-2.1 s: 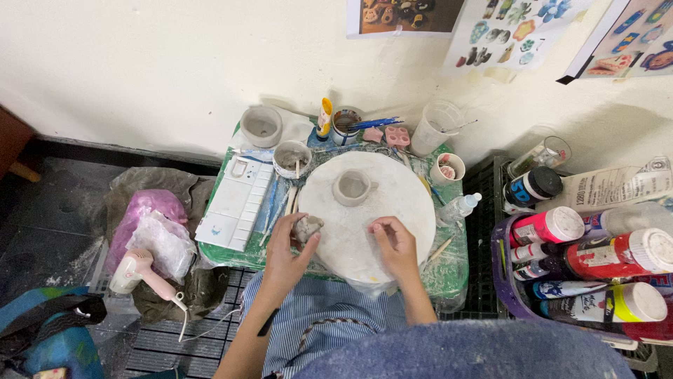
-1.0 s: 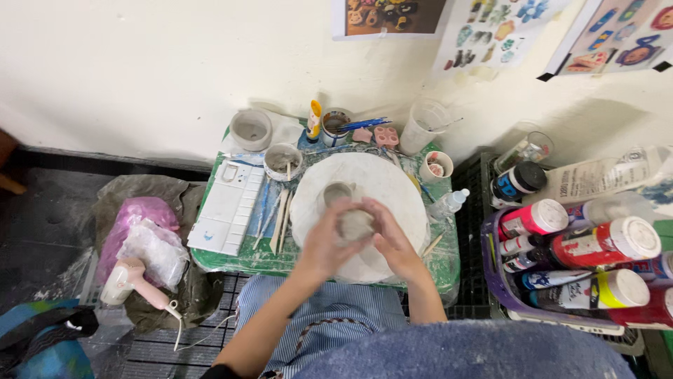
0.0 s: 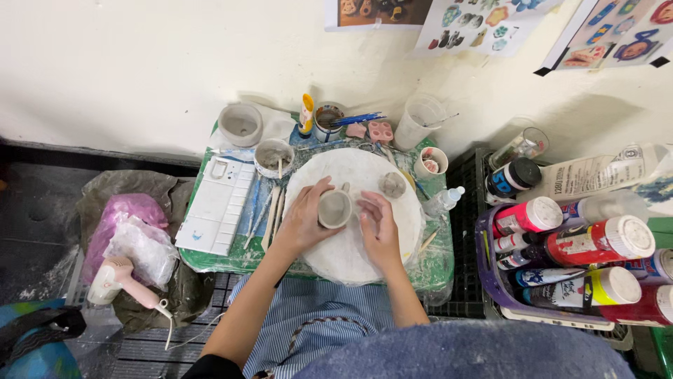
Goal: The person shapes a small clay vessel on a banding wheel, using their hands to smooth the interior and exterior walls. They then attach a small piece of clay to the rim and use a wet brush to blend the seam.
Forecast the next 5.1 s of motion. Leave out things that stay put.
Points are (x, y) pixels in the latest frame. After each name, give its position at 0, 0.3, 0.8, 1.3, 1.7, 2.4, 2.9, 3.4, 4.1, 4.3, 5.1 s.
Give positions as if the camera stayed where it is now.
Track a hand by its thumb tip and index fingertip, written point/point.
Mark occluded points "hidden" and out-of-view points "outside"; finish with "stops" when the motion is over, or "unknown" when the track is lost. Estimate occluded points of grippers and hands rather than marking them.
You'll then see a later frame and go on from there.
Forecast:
small gray clay cup with handle: (335, 208) (358, 226) (362, 231) (356, 228) (355, 228) (370, 238) (348, 225) (344, 223) (344, 227) (343, 228) (349, 227)
round white banding wheel: (353, 215) (353, 215) (353, 215) (353, 215) (355, 212) (373, 222) (353, 215) stops
left hand: (342, 228)/(329, 177) (370, 251)/(348, 190) (365, 258)/(354, 198) (371, 255)/(339, 206) (366, 254)/(328, 207) (379, 272)/(350, 214) (342, 254)/(329, 197) (325, 251)/(322, 222) (327, 260)/(316, 220) (331, 259)/(321, 221) (339, 258)/(324, 220)
right hand: (361, 216)/(367, 194) (380, 238)/(380, 217) (368, 256)/(384, 227) (351, 267)/(378, 229) (369, 259)/(370, 236) (398, 245)/(404, 220) (352, 254)/(358, 203) (344, 249)/(356, 196) (335, 251)/(360, 191) (332, 251)/(359, 191) (339, 253)/(372, 189)

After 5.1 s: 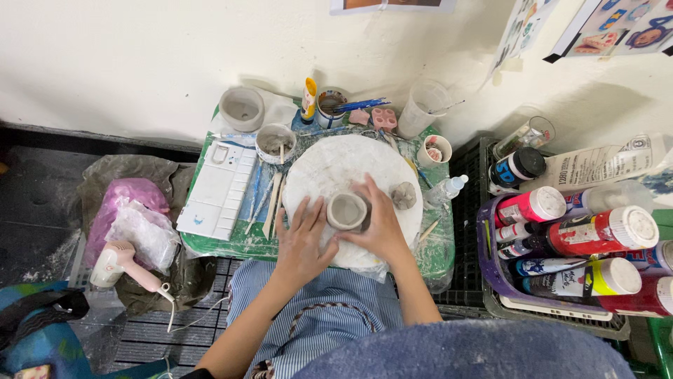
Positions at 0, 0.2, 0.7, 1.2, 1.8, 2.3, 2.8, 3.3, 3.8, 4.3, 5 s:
left hand: (337, 242)/(321, 204) (341, 237)/(306, 182) (335, 229)/(319, 183) (334, 191)/(344, 167) (342, 207)/(348, 185) (350, 244)/(340, 186) (344, 241)/(339, 207) (338, 239)/(327, 203) (339, 240)/(328, 204) (340, 241)/(328, 204) (342, 244)/(327, 202)
right hand: (336, 238)/(369, 173) (360, 236)/(407, 203) (341, 257)/(381, 209) (339, 253)/(378, 207) (342, 249)/(382, 205) (359, 232)/(371, 204) (352, 230)/(361, 201) (331, 233)/(330, 199) (336, 237)/(328, 214) (345, 232)/(333, 219) (341, 218)/(335, 202)

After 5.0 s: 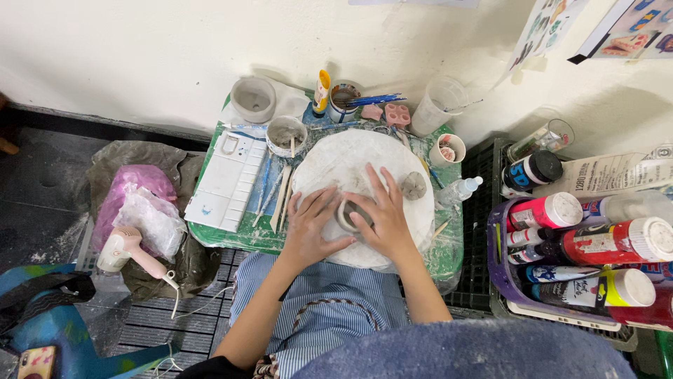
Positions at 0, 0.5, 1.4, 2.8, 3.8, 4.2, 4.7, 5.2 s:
small gray clay cup with handle: (354, 215) (355, 213) (357, 212) (375, 214) stops
left hand: (352, 242)/(339, 198) (354, 242)/(337, 196) (345, 226)/(342, 198) (372, 245)/(361, 186) (371, 241)/(366, 191) (371, 243)/(366, 193) stops
right hand: (353, 215)/(347, 198) (365, 209)/(356, 196) (355, 228)/(344, 216) (387, 227)/(396, 204) (389, 209)/(395, 192) (376, 223)/(377, 214) (365, 233)/(367, 224) (375, 218)/(372, 214)

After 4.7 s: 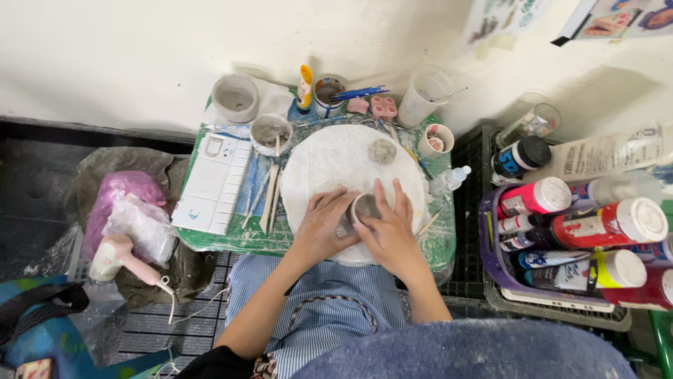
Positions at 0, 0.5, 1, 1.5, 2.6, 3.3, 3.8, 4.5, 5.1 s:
left hand: (363, 236)/(354, 195) (364, 238)/(355, 193) (363, 245)/(355, 195) (362, 244)/(355, 192) (367, 238)/(366, 187) (376, 241)/(368, 179) (364, 246)/(353, 180) (371, 240)/(350, 183) (357, 245)/(342, 192)
right hand: (358, 229)/(360, 221) (368, 214)/(365, 210) (361, 207)/(347, 171) (379, 211)/(372, 173) (396, 196)/(394, 187) (403, 205)/(401, 185) (384, 209)/(376, 187) (393, 246)/(386, 225) (404, 247)/(412, 223)

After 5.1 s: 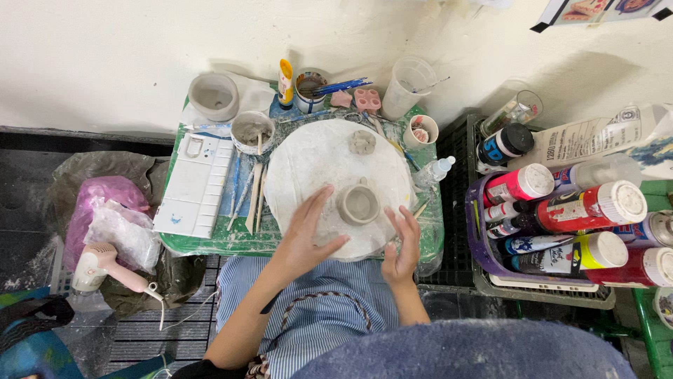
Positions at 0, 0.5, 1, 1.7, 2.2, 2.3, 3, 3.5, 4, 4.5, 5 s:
left hand: (345, 241)/(328, 188) (346, 238)/(325, 189) (349, 238)/(325, 189) (349, 238)/(322, 189) (358, 251)/(328, 192) (361, 252)/(324, 193) (362, 228)/(344, 173) (361, 230)/(352, 182) (360, 234)/(353, 183) (354, 229)/(345, 185) (292, 236)/(290, 232)
right hand: (392, 240)/(399, 216) (386, 234)/(395, 208) (393, 235)/(400, 207) (394, 227)/(408, 200) (388, 211)/(398, 185) (405, 208)/(410, 186) (396, 196)/(394, 171) (395, 203)/(399, 179) (398, 206)/(401, 182) (399, 209)/(407, 190) (399, 201)/(398, 189)

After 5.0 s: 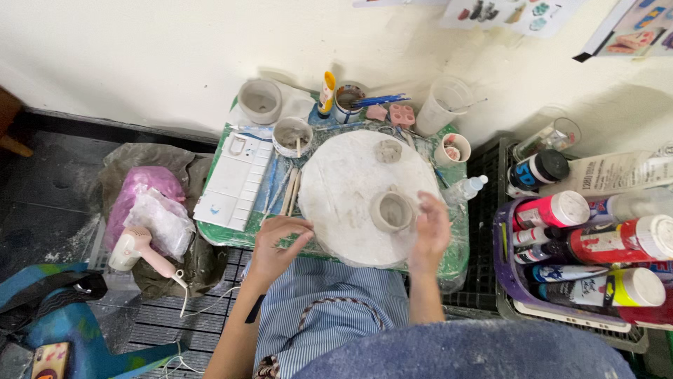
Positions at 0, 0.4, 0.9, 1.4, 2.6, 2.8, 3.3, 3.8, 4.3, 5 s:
lump of gray clay: (388, 151) (383, 148) (382, 140) (381, 141) (381, 146) (376, 147) (372, 145) (371, 139) (357, 144) (357, 144)
small piece of gray clay: hidden hidden hidden hidden hidden hidden (403, 154) (415, 159) (337, 207) (329, 225)
wooden-handled brush: (298, 146) (298, 146) (298, 146) (298, 146) (298, 146) (298, 146) (298, 146) (298, 146) (298, 146) (254, 130)
left hand: (312, 235)/(311, 231) (350, 200)/(351, 188) (378, 159)/(381, 136) (378, 158)/(378, 132) (380, 157)/(377, 133) (377, 156)/(374, 142) (376, 153)/(371, 138) (366, 162)/(368, 142) (327, 216)/(327, 198) (244, 128)/(245, 127)
right hand: (421, 211)/(421, 200) (383, 156)/(386, 143) (384, 152)/(386, 148) (385, 158)/(388, 141) (385, 159)/(388, 144) (386, 159)/(389, 145) (393, 150)/(400, 142) (412, 160)/(407, 157) (337, 211)/(332, 200) (327, 228)/(322, 215)

